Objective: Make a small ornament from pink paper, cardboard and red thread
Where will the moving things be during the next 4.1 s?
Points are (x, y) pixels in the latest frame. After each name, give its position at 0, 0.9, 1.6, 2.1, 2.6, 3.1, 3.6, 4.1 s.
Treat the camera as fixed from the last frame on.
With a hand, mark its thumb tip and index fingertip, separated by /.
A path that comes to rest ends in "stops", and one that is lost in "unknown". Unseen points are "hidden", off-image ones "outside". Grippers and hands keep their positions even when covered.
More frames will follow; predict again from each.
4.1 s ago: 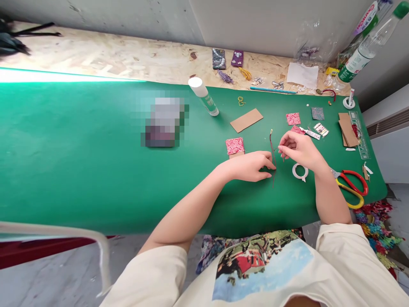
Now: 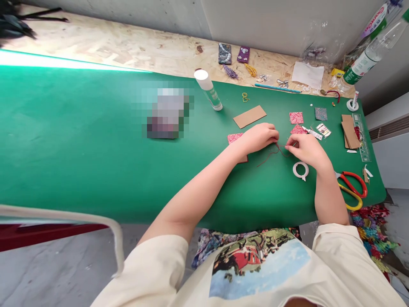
right hand: (288, 147)/(288, 150) (290, 144)/(292, 146) (290, 148)/(290, 152) (283, 148)/(285, 151) (281, 140)/(280, 141) (279, 146)/(276, 147) (272, 149)/(275, 142) (275, 148)/(274, 146)

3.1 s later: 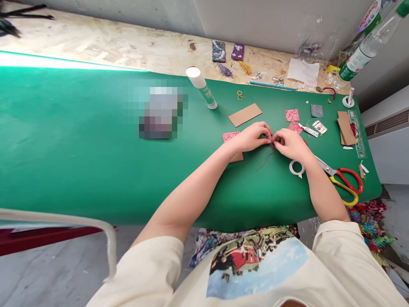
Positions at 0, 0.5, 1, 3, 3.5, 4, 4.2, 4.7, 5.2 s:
red thread with beads: (273, 148) (269, 149) (270, 149) (271, 148) (271, 147) (273, 151) (273, 153) (278, 157) (268, 141)
right hand: (276, 144)/(273, 145) (268, 148)/(271, 140) (271, 146)/(270, 144) (276, 144)/(271, 141) (276, 142)/(274, 143) (283, 132)/(280, 133) (287, 130)/(283, 131) (289, 135)/(288, 135) (286, 136)/(288, 136)

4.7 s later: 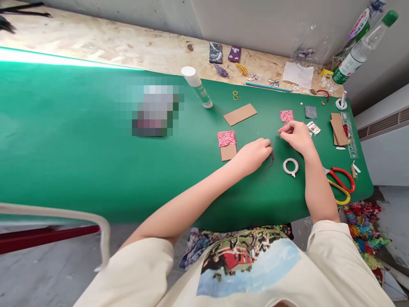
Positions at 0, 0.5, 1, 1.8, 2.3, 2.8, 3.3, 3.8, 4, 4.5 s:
red thread with beads: (272, 157) (263, 141) (262, 138) (262, 133) stops
white tape roll: (290, 166) (290, 166) (290, 166) (290, 166) (290, 166) (290, 166) (289, 168) (299, 163) (300, 164) (318, 161)
scissors with red and yellow handles: (331, 175) (331, 175) (331, 175) (331, 175) (331, 175) (331, 175) (331, 175) (331, 175) (331, 175) (338, 168)
left hand: (262, 152)/(267, 156) (264, 138)/(264, 130) (265, 140)/(263, 125) (265, 141)/(260, 128) (264, 141)/(261, 127) (264, 141)/(261, 129) (263, 136)/(258, 137) stops
right hand: (283, 135)/(282, 135) (281, 136)/(282, 135) (276, 136)/(275, 134) (281, 120)/(278, 120) (282, 116)/(281, 116) (281, 114)/(279, 114) (278, 169)/(279, 154) (296, 166)/(297, 154) (301, 175)/(302, 167) (317, 166)/(320, 162)

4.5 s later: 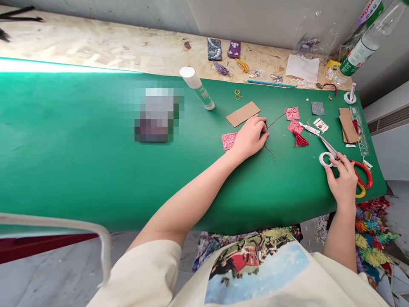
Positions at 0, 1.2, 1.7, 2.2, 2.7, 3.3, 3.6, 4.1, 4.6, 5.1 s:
scissors with red and yellow handles: (350, 168) (348, 159) stops
left hand: (265, 134)/(265, 134) (270, 129)/(261, 123) (275, 133)/(264, 127) (272, 131)/(267, 124) (273, 135)/(269, 124) (274, 135)/(269, 126) (274, 138)/(272, 125) (275, 142)/(273, 124) (274, 143)/(272, 122) (271, 146)/(268, 119)
right hand: (325, 165)/(328, 160) (267, 118)/(272, 117) (263, 119)/(274, 119) (263, 127)/(271, 124) (264, 130)/(270, 131) (263, 127)/(269, 132) (262, 131)/(267, 134) (267, 124)/(266, 129) stops

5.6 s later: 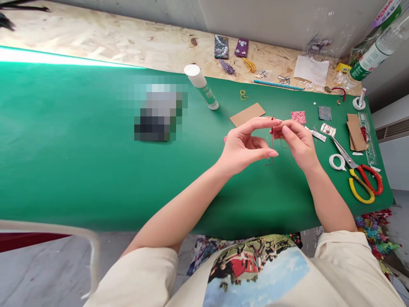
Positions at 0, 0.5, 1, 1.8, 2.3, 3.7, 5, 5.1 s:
left hand: (280, 156)/(280, 125) (281, 155)/(282, 126) (281, 155)/(284, 128) (281, 158)/(284, 128) (281, 159)/(285, 130) (280, 156)/(281, 122) (272, 148)/(283, 124) (274, 147)/(282, 122)
right hand: (281, 126)/(273, 131) (269, 140)/(272, 142) (267, 141)/(274, 145) (267, 136)/(271, 139) (271, 143)/(277, 148) (271, 135)/(276, 134) (269, 140)/(271, 138) (271, 139)/(270, 137)

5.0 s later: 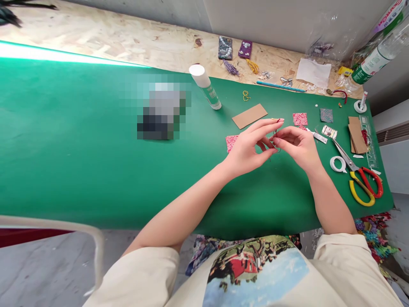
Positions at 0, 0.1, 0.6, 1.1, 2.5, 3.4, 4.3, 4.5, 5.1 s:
left hand: (274, 149)/(286, 125) (276, 149)/(284, 124) (273, 144)/(284, 124) (269, 137)/(278, 124) (271, 138)/(272, 120) (274, 139)/(273, 122) (275, 140)/(273, 119) (275, 140)/(274, 118) (276, 154)/(289, 130)
right hand: (272, 141)/(274, 139) (273, 140)/(272, 138) (274, 135)/(276, 134) (271, 139)/(273, 138) (264, 146)/(276, 135) (268, 154)/(274, 152) (268, 151)/(274, 152) (267, 152)/(271, 148) (276, 135)/(277, 137)

